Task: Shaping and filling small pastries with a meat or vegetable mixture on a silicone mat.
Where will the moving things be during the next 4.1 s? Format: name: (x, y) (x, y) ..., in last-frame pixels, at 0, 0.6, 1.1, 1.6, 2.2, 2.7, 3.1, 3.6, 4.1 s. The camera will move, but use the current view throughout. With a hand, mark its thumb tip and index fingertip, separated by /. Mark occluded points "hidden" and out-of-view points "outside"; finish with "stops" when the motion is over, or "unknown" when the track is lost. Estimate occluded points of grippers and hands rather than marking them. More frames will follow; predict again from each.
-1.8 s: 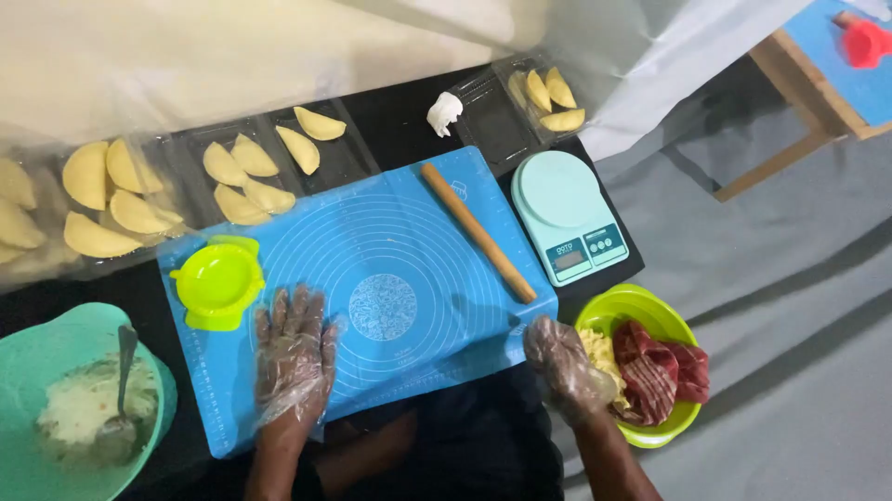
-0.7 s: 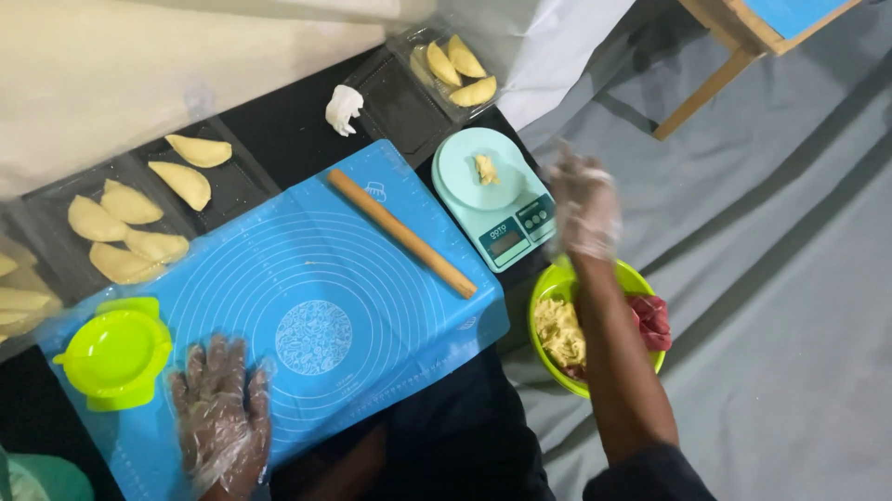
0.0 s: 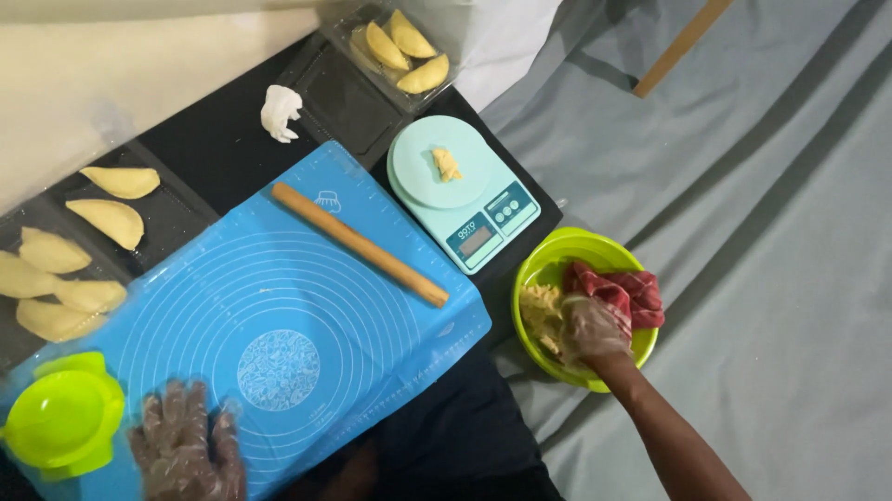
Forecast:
right hand: (561, 316)/(580, 273) (436, 164)/(425, 134) (520, 240)/(516, 221) (522, 245)/(508, 212) (565, 292)/(567, 300) (569, 305)/(584, 272) (564, 297)/(595, 272) (582, 337)/(584, 340) (597, 343)/(586, 329)

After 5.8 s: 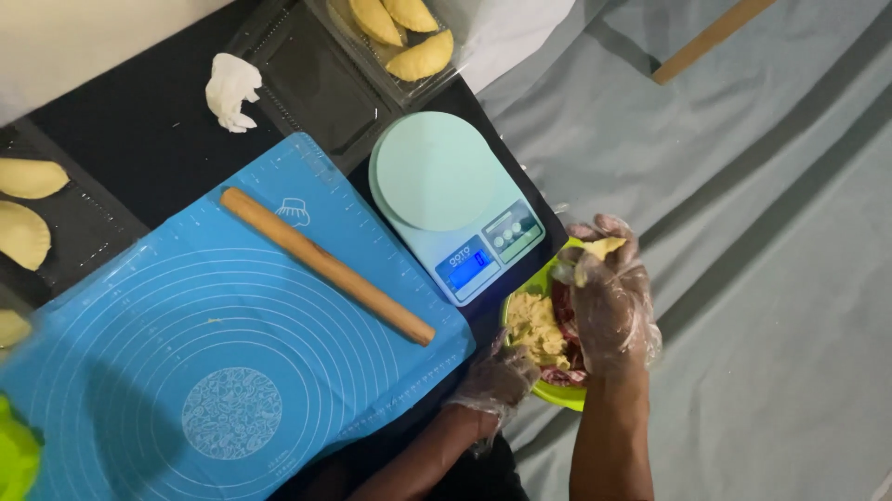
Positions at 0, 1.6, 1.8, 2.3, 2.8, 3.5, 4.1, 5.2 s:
piece of yellow dough: (599, 249) (450, 166) stops
left hand: (527, 386)/(537, 378) (523, 385)/(541, 378) (527, 394)/(541, 376) (529, 391)/(543, 375) (536, 388)/(546, 366) (507, 363)/(533, 338) (533, 363)/(540, 333) (528, 373)/(544, 354)
right hand: (584, 259)/(599, 222) (591, 321)/(586, 318) (583, 352)/(581, 335) (580, 347)/(576, 334) (562, 346)/(568, 324) (550, 344)/(550, 328) (576, 324)/(570, 304) (451, 139)/(459, 164)

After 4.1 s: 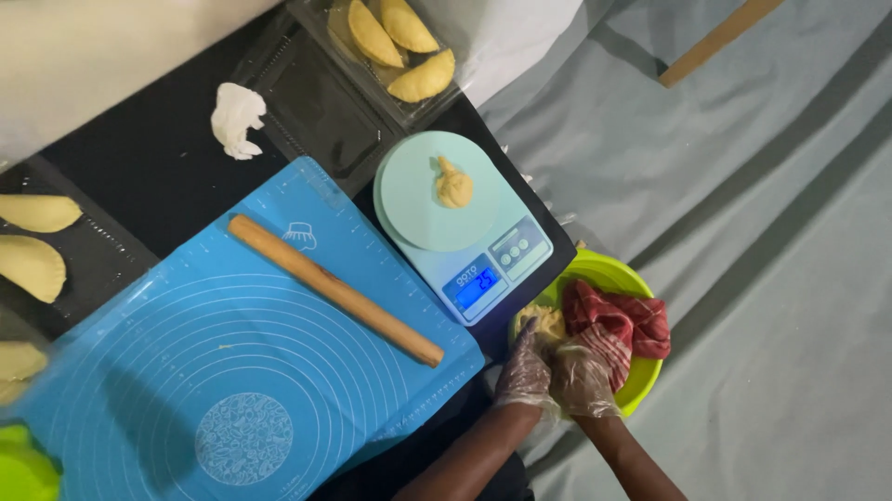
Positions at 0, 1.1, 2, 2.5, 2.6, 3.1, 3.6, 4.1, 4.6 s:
left hand: (544, 379)/(551, 348) (539, 389)/(555, 370) (534, 402)/(554, 372) (540, 413)/(556, 374) (549, 406)/(555, 382) (563, 404)/(576, 368) (558, 399)/(563, 376) (479, 443)/(490, 413) (570, 421)/(566, 378)
right hand: (587, 339)/(580, 318) (454, 166)/(463, 189) (594, 376)/(585, 380) (595, 388)/(590, 394) (592, 387)/(587, 392) (578, 390)/(575, 386) (575, 358)/(567, 346) (461, 185)/(466, 172) (643, 274)/(636, 267)

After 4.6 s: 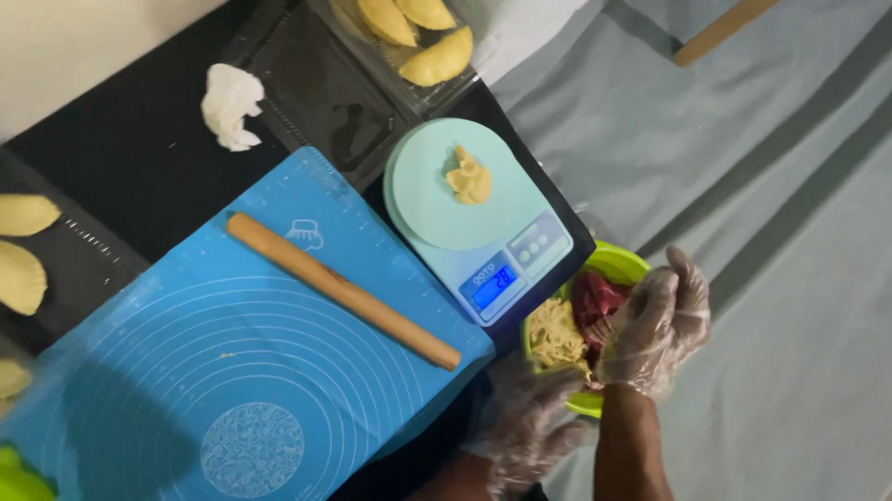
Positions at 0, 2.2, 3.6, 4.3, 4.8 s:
left hand: (588, 425)/(582, 379) (535, 303)/(576, 300) (516, 423)/(515, 388) (528, 430)/(525, 398) outside/(427, 491)
right hand: (669, 275)/(662, 269) (565, 335)/(566, 323) (601, 299)/(601, 273) (604, 290)/(599, 270) (430, 150)/(459, 112)

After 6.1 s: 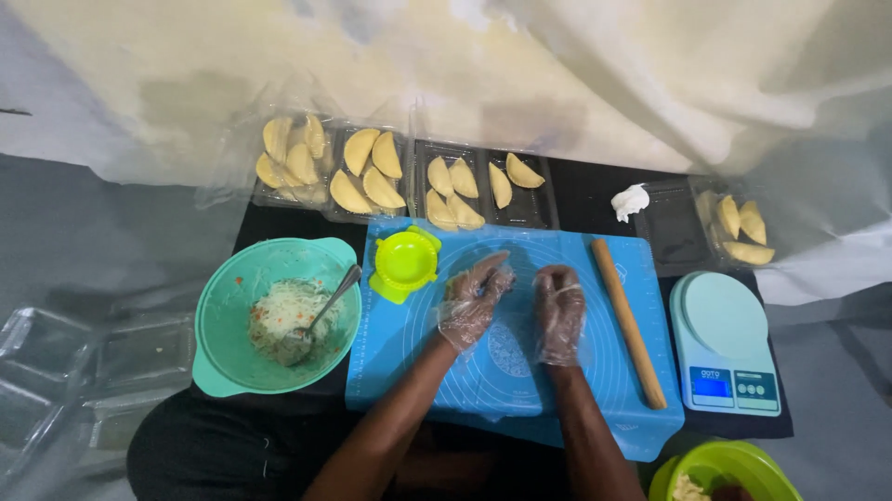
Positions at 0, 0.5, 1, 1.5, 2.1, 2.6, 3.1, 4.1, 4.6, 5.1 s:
piece of yellow dough: hidden hidden hidden (546, 289) (534, 288) (525, 288) (519, 291) (518, 295) (529, 288) (527, 295)
left hand: (508, 271)/(510, 248) (512, 273)/(513, 252) (511, 271)/(513, 251) (512, 272)/(515, 251) (527, 300)/(531, 265) (534, 302)/(530, 279) (531, 289)/(525, 280) (510, 271)/(511, 279) (526, 275)/(522, 284) (530, 281)/(523, 302)
right hand: (543, 277)/(538, 276) (533, 278)/(524, 299) (544, 279)/(535, 276) (530, 289)/(548, 261) (546, 269)/(543, 277) (559, 308)/(563, 281) (517, 304)/(524, 270) (499, 296)/(510, 273) (520, 285)/(521, 256) (525, 287)/(536, 268)

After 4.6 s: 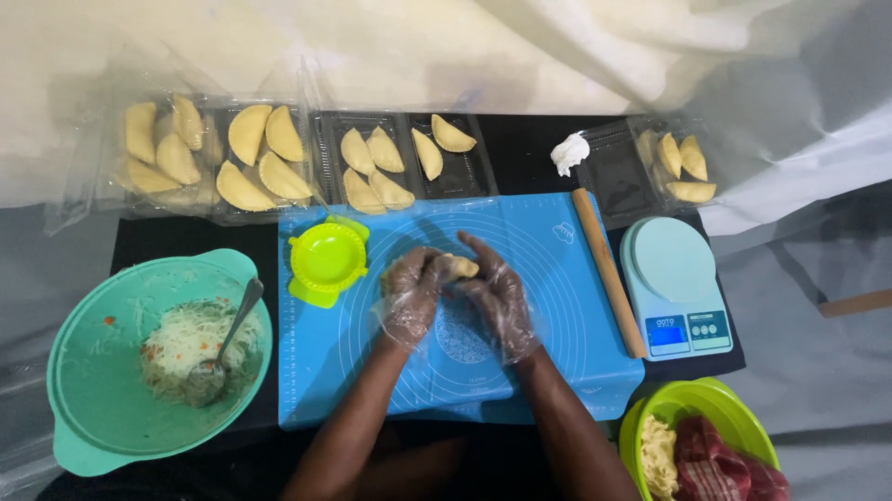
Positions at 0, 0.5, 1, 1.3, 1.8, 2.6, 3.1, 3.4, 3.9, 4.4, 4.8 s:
left hand: (456, 255)/(454, 265) (460, 261)/(458, 285) (468, 287)/(476, 292) (451, 268)/(466, 263) (455, 272)/(464, 262) (462, 267)/(466, 261) (472, 266)/(462, 244) (453, 263)/(451, 259) (469, 263)/(469, 248) (476, 265)/(472, 264) (448, 252)/(452, 261)
right hand: (445, 271)/(446, 235) (459, 267)/(469, 243) (495, 261)/(484, 282) (487, 253)/(483, 279) (480, 257)/(482, 283) (480, 261)/(478, 290) (465, 283)/(467, 224) (435, 279)/(445, 254) (474, 255)/(458, 267) (462, 266)/(468, 267) (437, 277)/(450, 254)

